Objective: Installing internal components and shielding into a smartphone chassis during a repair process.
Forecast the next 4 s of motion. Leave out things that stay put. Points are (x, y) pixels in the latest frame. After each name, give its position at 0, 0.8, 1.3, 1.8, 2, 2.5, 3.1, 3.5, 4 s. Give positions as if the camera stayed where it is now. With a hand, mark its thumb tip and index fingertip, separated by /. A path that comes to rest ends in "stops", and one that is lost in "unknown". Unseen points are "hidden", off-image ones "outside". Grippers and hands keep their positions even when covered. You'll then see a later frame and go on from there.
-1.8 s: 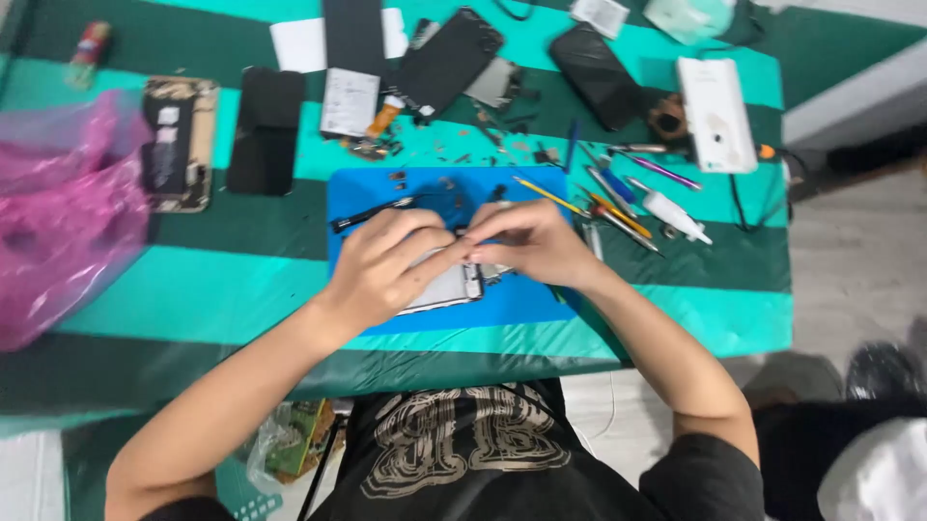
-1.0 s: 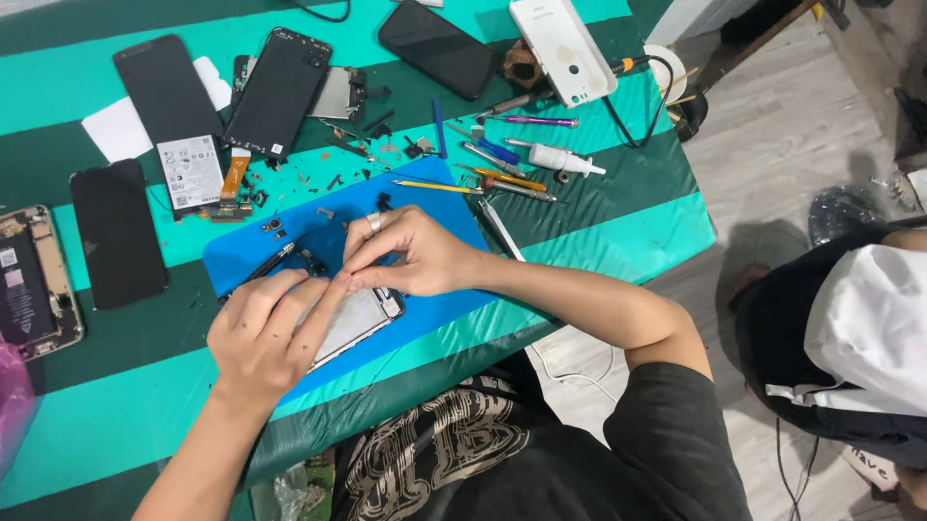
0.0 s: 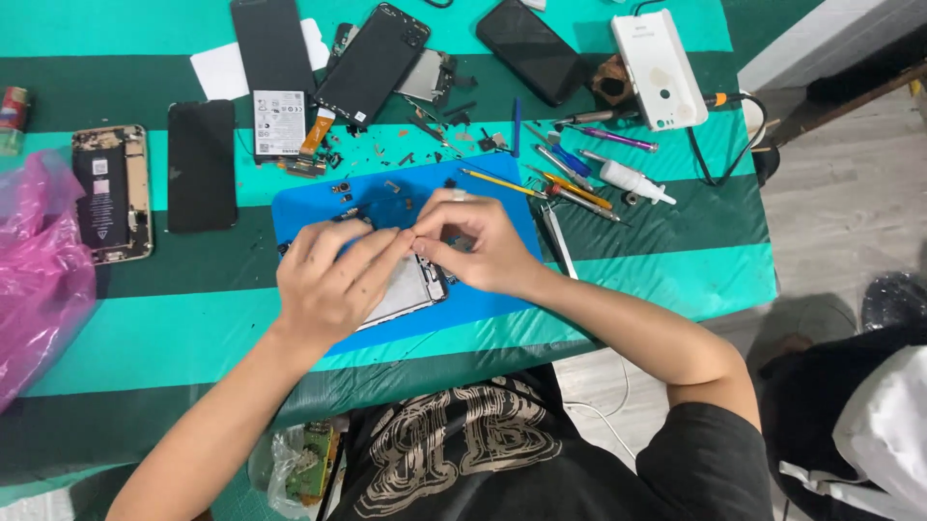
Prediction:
small silver metal phone component: (413, 236) (416, 261) (422, 260) (424, 259) (424, 260) (421, 265) (408, 253) stops
left hand: (388, 253)/(405, 235) (409, 251)/(414, 267) (408, 247)/(417, 262) (408, 251)/(420, 263) (408, 254)/(423, 267) (406, 256)/(421, 270) (395, 240)/(407, 250) (397, 240)/(403, 250) (390, 246)/(407, 263)
right hand: (411, 243)/(408, 244) (416, 258)/(409, 262) (419, 258)/(412, 260) (433, 247)/(414, 262) (428, 250)/(410, 265) (426, 254)/(413, 270) (411, 251)/(408, 255) (409, 243)/(400, 248) (421, 254)/(406, 256)

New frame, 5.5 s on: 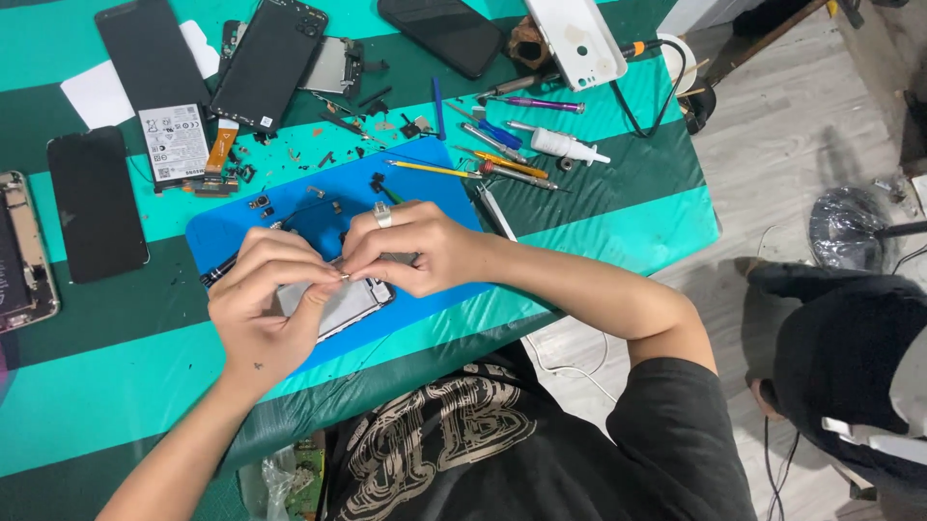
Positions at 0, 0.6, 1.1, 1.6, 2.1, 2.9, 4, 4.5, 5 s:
small silver metal phone component: (343, 275) (336, 274) (332, 265) (327, 263) (330, 257) (330, 256) (332, 254) (330, 253) (338, 261)
left hand: (339, 270)/(343, 282) (334, 272)/(331, 269) (333, 264)/(331, 254) (334, 268)/(330, 247) (329, 263)/(333, 244) (323, 259)/(330, 243) (321, 256)/(326, 253) (316, 256)/(321, 253) (321, 264)/(327, 267)
right hand: (351, 272)/(342, 282) (347, 274)/(338, 281) (329, 270)/(325, 272) (333, 260)/(331, 265) (332, 259)/(337, 255) (331, 252)/(338, 251) (337, 255)/(339, 256) (338, 255)/(340, 253) (344, 259)/(354, 260)

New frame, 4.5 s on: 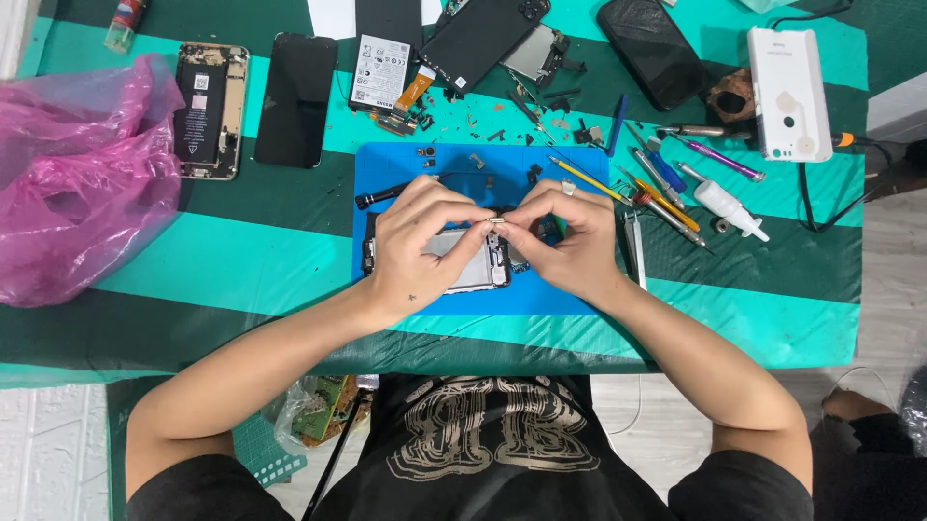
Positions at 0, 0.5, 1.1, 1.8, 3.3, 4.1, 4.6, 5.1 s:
left hand: (486, 217)/(495, 216) (489, 226)/(494, 231) (490, 226)/(480, 242) (479, 214)/(481, 228) (483, 218)/(487, 225) (484, 221)/(494, 222) (484, 220)/(496, 223) (481, 221)/(488, 223)

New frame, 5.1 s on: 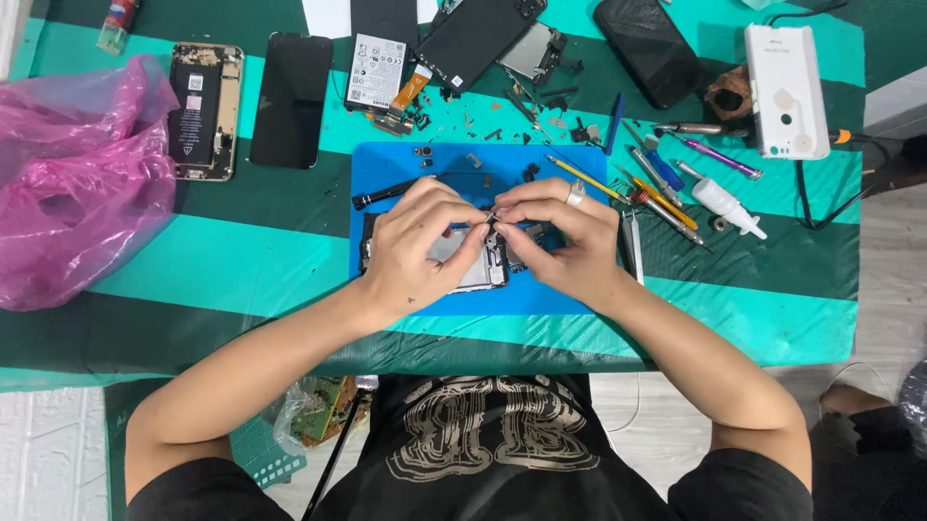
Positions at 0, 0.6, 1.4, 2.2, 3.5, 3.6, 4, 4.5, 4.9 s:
left hand: (480, 220)/(487, 222) (474, 213)/(480, 217) (481, 213)/(491, 211) (486, 220)/(500, 208) (480, 214)/(496, 207) (481, 214)/(497, 204) (478, 208)/(487, 190) (479, 218)/(483, 197) (482, 222)/(486, 202)
right hand: (495, 219)/(498, 219) (496, 217)/(493, 214) (502, 222)/(502, 207) (501, 220)/(500, 210) (497, 223)/(498, 211) (498, 223)/(500, 202) (495, 226)/(493, 198) (494, 231)/(488, 203) (489, 232)/(488, 210)

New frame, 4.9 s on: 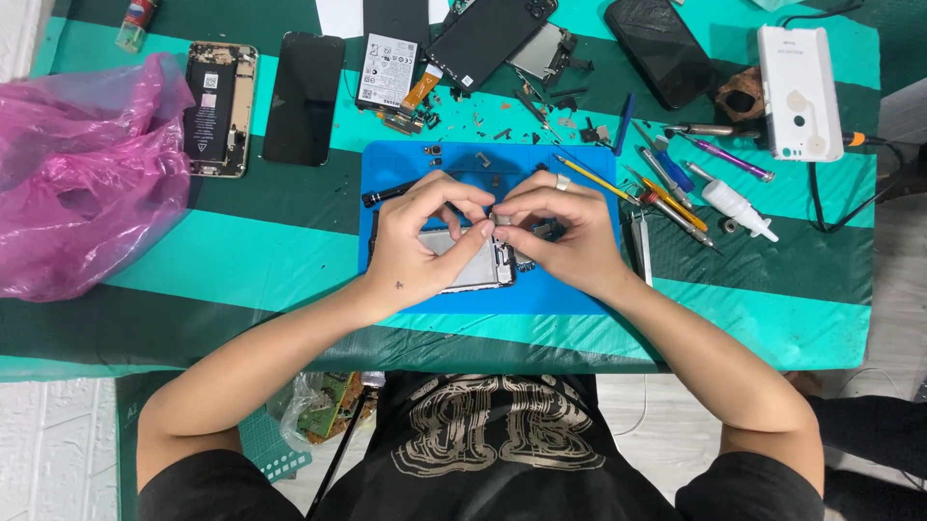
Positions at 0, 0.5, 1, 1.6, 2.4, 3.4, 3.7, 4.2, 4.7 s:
small silver metal phone component: (500, 219) (503, 218) (504, 218) (505, 228) (472, 166) (411, 137) (407, 135) (402, 150) (407, 148)
left hand: (488, 221)/(493, 200) (484, 225)/(490, 202) (487, 227)/(494, 199) (496, 235)/(498, 191) (462, 176)/(449, 112) (409, 141)/(412, 137) (402, 140)/(401, 129) (397, 158)/(402, 142) (400, 156)/(400, 154)
right hand: (495, 230)/(494, 209) (497, 227)/(498, 209) (500, 223)/(502, 209) (496, 232)/(500, 213) (509, 208)/(512, 177) (497, 222)/(492, 198) (497, 221)/(489, 204) (495, 223)/(488, 206) (504, 208)/(494, 193)

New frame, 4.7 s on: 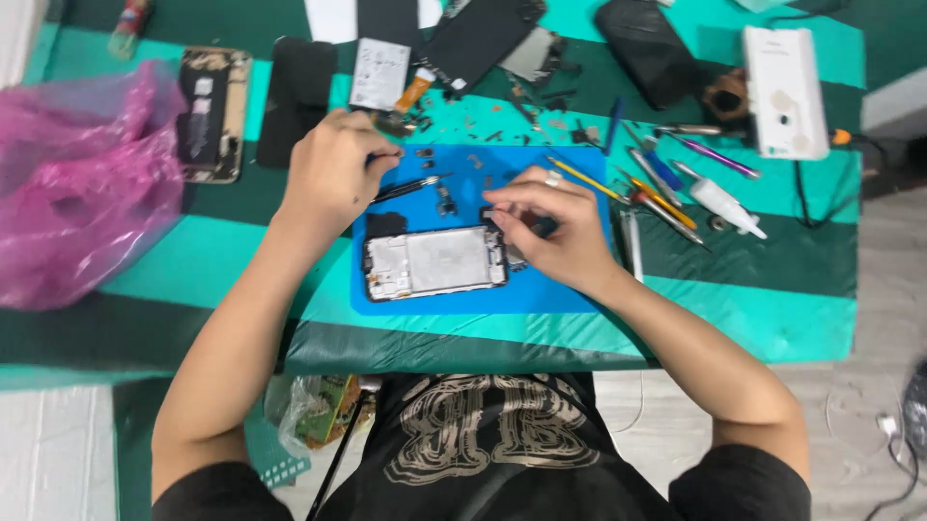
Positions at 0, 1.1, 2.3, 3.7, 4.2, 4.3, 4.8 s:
small black phone component: (527, 171) (527, 171) (527, 171) (521, 179) (510, 186) (497, 201) (485, 212)
left hand: (391, 160)/(391, 159) (387, 157)/(390, 140) (390, 147)/(389, 155) (434, 182)/(439, 174) (473, 202)/(475, 192) (481, 207)/(479, 197) (473, 204)/(477, 201)
right hand: (495, 211)/(484, 197) (533, 173)/(530, 155) (543, 149)/(535, 133) (516, 178)/(519, 170) (512, 183)/(507, 184) (504, 197)/(497, 200) (492, 225)/(483, 210)

